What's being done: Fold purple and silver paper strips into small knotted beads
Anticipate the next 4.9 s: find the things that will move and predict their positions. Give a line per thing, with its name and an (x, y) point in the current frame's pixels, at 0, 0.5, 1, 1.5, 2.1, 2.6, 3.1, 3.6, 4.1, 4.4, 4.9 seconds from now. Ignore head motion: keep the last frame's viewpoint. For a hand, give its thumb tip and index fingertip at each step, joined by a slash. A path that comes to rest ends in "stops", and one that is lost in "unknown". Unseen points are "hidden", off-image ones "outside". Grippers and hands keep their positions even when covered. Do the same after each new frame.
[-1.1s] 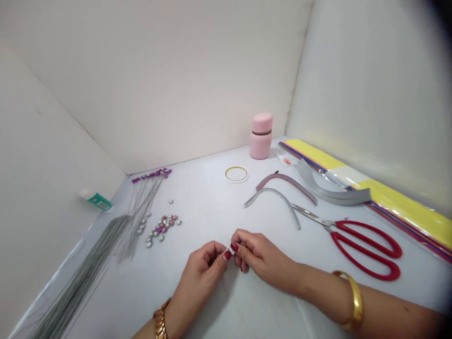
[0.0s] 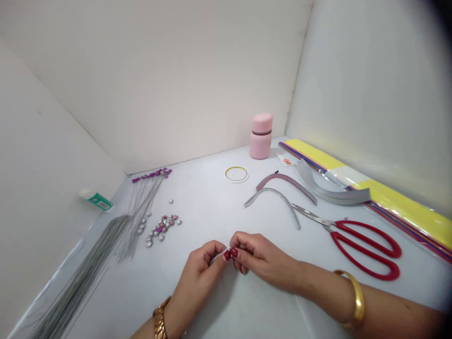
silver paper strip bead: (228, 250) (229, 248) (229, 244) (230, 243) (232, 259) (232, 258) (229, 253) stops
left hand: (230, 253)/(234, 265) (218, 249)/(220, 241) (227, 255)/(232, 250) (225, 245)/(227, 252) (223, 248)/(225, 253) (224, 255)/(231, 252) (227, 246)/(231, 247) (226, 243)/(232, 250) (227, 246)/(229, 250) stops
right hand: (234, 251)/(236, 261) (233, 246)/(235, 254) (233, 245)/(232, 253) (235, 246)/(228, 243) (229, 250)/(231, 262) (232, 243)/(229, 259) (226, 258)/(229, 259) (233, 259)/(230, 260) (228, 251)/(234, 264) (229, 247)/(233, 263) (228, 254)/(235, 265)

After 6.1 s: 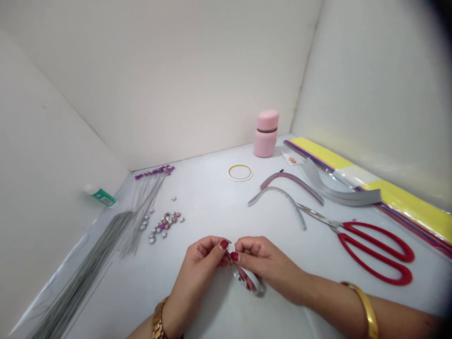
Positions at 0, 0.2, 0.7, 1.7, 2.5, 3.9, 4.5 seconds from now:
silver paper strip bead: (231, 249) (231, 247) (233, 251) (234, 259) (235, 260) (234, 254) (233, 256)
left hand: (227, 242)/(231, 249) (226, 241)/(229, 251) (226, 248)/(228, 254) (226, 254)/(233, 254) (230, 244)/(233, 252) (230, 249)/(233, 253) (226, 248)/(230, 250)
right hand: (232, 252)/(242, 266) (233, 251)/(239, 265) (231, 252)/(238, 268) (235, 247)/(233, 266) (231, 252)/(236, 266) (233, 246)/(234, 263) (230, 249)/(233, 267)

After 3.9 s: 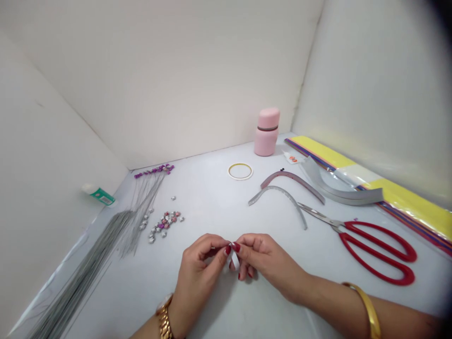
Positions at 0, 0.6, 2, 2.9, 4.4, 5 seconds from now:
silver paper strip bead: (234, 254) (233, 256) (234, 258) (233, 255) (231, 245) (230, 246)

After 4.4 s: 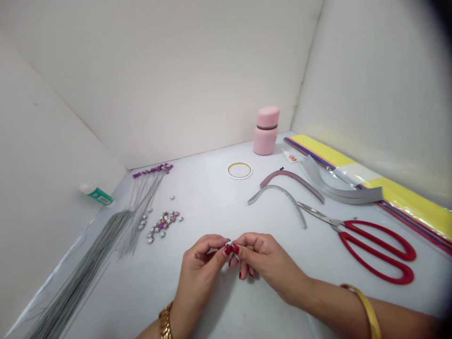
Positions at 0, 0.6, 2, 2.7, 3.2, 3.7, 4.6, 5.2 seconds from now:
silver paper strip bead: (231, 245) (229, 246) (233, 251) (231, 252) (233, 255) (229, 247) (233, 250) (232, 245)

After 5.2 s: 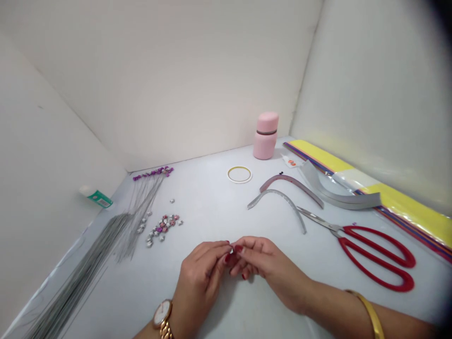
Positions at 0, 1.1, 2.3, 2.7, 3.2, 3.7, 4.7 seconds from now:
left hand: (225, 258)/(236, 251) (228, 250)/(229, 256) (227, 248)/(233, 255) (232, 252)/(232, 255) (234, 253)/(236, 249) (232, 251)/(237, 251) (229, 251)/(232, 250)
right hand: (235, 245)/(230, 257) (233, 251)/(233, 264) (232, 252)/(234, 264) (234, 251)/(235, 254) (236, 253)/(230, 251) (232, 250)/(236, 254) (238, 251)/(244, 259)

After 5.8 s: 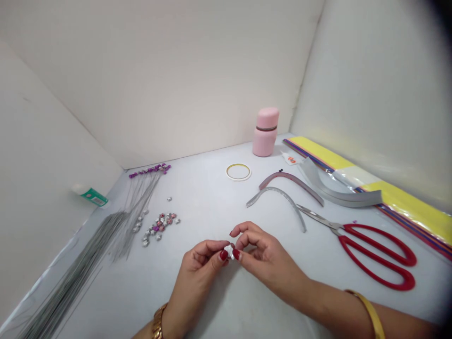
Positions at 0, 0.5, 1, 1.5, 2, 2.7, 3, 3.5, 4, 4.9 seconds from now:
silver paper strip bead: (230, 251) (233, 252) (229, 250) (226, 247) (228, 251) (228, 250) (228, 250) (229, 253) (231, 251) (233, 261)
left hand: (229, 252)/(231, 250) (232, 255)/(236, 253) (228, 251)/(230, 248) (225, 247)/(228, 244) (228, 250)/(231, 249) (229, 252)/(230, 248) (228, 251)/(231, 247) (231, 255)/(231, 251) (230, 256)/(232, 253) (223, 262)/(228, 280)
right hand: (235, 252)/(241, 261) (236, 253)/(240, 255) (234, 251)/(234, 253) (232, 249)/(232, 253) (232, 250)/(235, 258) (232, 248)/(235, 256) (232, 250)/(235, 258) (232, 253)/(236, 260) (231, 250)/(234, 258) (232, 247)/(233, 274)

